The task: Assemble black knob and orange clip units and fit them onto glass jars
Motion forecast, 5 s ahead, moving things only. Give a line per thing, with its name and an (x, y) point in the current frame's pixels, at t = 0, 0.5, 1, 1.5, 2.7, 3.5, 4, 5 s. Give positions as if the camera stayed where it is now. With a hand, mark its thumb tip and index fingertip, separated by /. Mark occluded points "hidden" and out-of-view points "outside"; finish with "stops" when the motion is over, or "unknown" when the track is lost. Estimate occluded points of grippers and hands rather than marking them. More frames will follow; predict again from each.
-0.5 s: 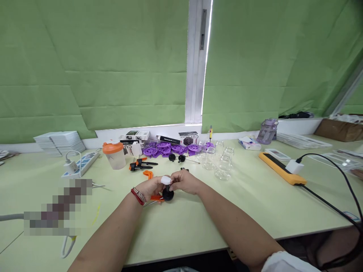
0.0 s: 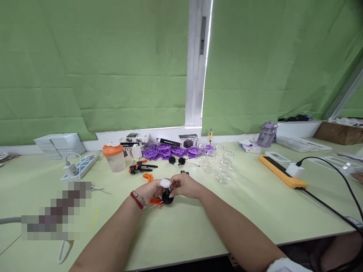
left hand: (170, 185)/(174, 187) (169, 183)/(173, 187) (170, 183)/(173, 187) (169, 183)/(173, 187) (169, 177)/(174, 186) stops
right hand: (170, 199)/(170, 190) (169, 197)/(170, 188) (168, 197)/(171, 188) (169, 197)/(171, 188) (168, 195)/(170, 188) stops

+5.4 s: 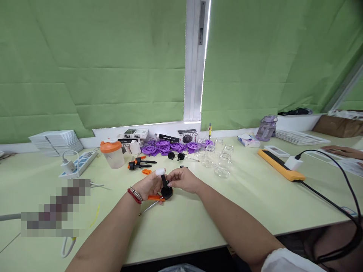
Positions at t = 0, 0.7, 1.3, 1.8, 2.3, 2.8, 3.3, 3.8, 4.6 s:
black knob unit with orange lever and handle: (166, 190) (156, 160) (154, 153) (149, 159) (152, 161) stops
black knob with metal rod: (181, 156) (181, 156) (181, 156) (181, 156) (180, 155) (180, 154) (146, 168) (135, 167) (135, 168)
orange L-shaped lever: (148, 172) (148, 172) (148, 172) (148, 172) (148, 172) (148, 172) (148, 172) (147, 174) (155, 157)
left hand: (166, 169)/(174, 180) (158, 169)/(155, 156) (142, 161)/(134, 156) (138, 167)/(130, 164) (138, 168)/(131, 164) (138, 168)/(133, 164) (153, 165)/(151, 163) (132, 162)/(135, 164) (134, 163)/(138, 163)
right hand: (167, 187)/(167, 182) (168, 168)/(161, 186) (167, 161)/(168, 163) (165, 162)/(164, 164) (175, 155)/(178, 155) (182, 157)/(183, 156) (153, 173)/(153, 174) (151, 181)/(153, 180) (162, 166)/(163, 170)

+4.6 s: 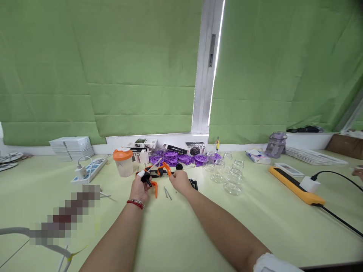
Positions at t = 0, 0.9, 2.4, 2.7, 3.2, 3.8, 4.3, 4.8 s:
black knob with metal rod: (146, 178) (170, 183) (171, 185) (171, 184) (169, 182) (175, 186) (174, 189) (157, 177)
orange L-shaped lever: (167, 168) (195, 173) (195, 171) (194, 171) (194, 171) (185, 182) (181, 183) (164, 172)
left hand: (145, 172)/(149, 173) (172, 177)/(173, 183) (174, 181)/(175, 180) (173, 180)/(174, 180) (171, 178)/(173, 179) (179, 187)/(179, 183) (174, 178)/(178, 183) (156, 170)/(158, 170)
right hand: (172, 177)/(172, 181) (196, 183)/(197, 187) (197, 182)/(198, 187) (197, 182)/(197, 187) (198, 184)/(198, 186) (193, 191)/(191, 194) (191, 193)/(190, 196) (184, 198)/(180, 196)

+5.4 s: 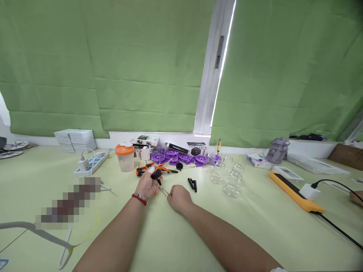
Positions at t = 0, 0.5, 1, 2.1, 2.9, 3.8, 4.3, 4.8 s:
black knob with metal rod: (157, 175) (158, 178) (174, 188) (179, 192) (179, 194) (168, 178) (172, 180) (171, 180)
orange L-shaped lever: (163, 169) (164, 173) (180, 182) (183, 187) (185, 190) (173, 172) stops
small metal pin: (166, 191) (170, 187) (182, 178) (182, 180) (181, 183) hidden hidden hidden
left hand: (154, 167)/(156, 167) (158, 171)/(159, 171) (175, 177)/(178, 178) (179, 181)/(185, 185) (180, 181)/(186, 187) (166, 171)/(172, 170) (171, 175)/(174, 175) (176, 177)/(171, 181)
right hand: (171, 196)/(172, 196) (177, 193)/(176, 194) (186, 173)/(183, 172) (184, 174)/(183, 175) (183, 175)/(183, 176) (177, 182)/(177, 184) (176, 189)/(176, 193) (179, 182)/(179, 186)

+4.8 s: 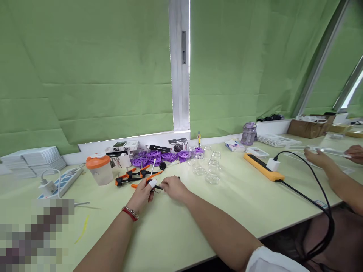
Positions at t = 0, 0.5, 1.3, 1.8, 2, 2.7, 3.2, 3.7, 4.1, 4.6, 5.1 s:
black knob with metal rod: (153, 184) (148, 183) (147, 185) (148, 183) (148, 183) (148, 183) (147, 183) (148, 174) stops
orange L-shaped lever: (155, 175) (152, 175) (149, 175) (150, 174) (151, 174) (151, 174) (151, 174) (147, 168) stops
black handle sleeve: (179, 178) (181, 182) (164, 184) (163, 184) (163, 184) (163, 185) (162, 185) (156, 189) (160, 191) (161, 188) (161, 187)
left hand: (157, 180)/(153, 184) (155, 179)/(152, 181) (151, 178)/(151, 179) (154, 180)/(151, 179) (157, 188)/(152, 180) (158, 187)/(153, 180) (157, 188)/(152, 179) (151, 179)/(146, 169) (151, 179)/(148, 164) stops
right hand: (162, 184)/(162, 188) (181, 181)/(184, 180) (166, 186)/(164, 185) (165, 186)/(163, 186) (165, 186)/(164, 186) (166, 187)/(163, 187) (164, 187)/(162, 188) (153, 191)/(156, 191) (155, 186)/(157, 189) (158, 186)/(158, 182) (159, 187)/(157, 180)

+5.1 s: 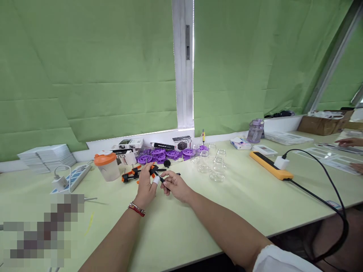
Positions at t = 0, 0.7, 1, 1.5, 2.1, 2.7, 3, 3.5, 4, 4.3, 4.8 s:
black knob with metal rod: (153, 169) (154, 169) (154, 169) (153, 169) (153, 170) (154, 171) (156, 169) (159, 172) (160, 172) stops
black handle sleeve: (165, 184) (165, 182) (165, 182) (165, 182) (165, 183) (166, 183) (167, 186) (167, 188) (167, 189) stops
left hand: (156, 177)/(153, 163) (157, 178)/(154, 163) (158, 178)/(155, 162) (157, 176)/(154, 163) (157, 176)/(154, 163) (159, 177)/(156, 165) (165, 182)/(156, 165) (169, 192)/(158, 165) (169, 193)/(162, 166) (169, 193)/(163, 168) (172, 196)/(163, 167)

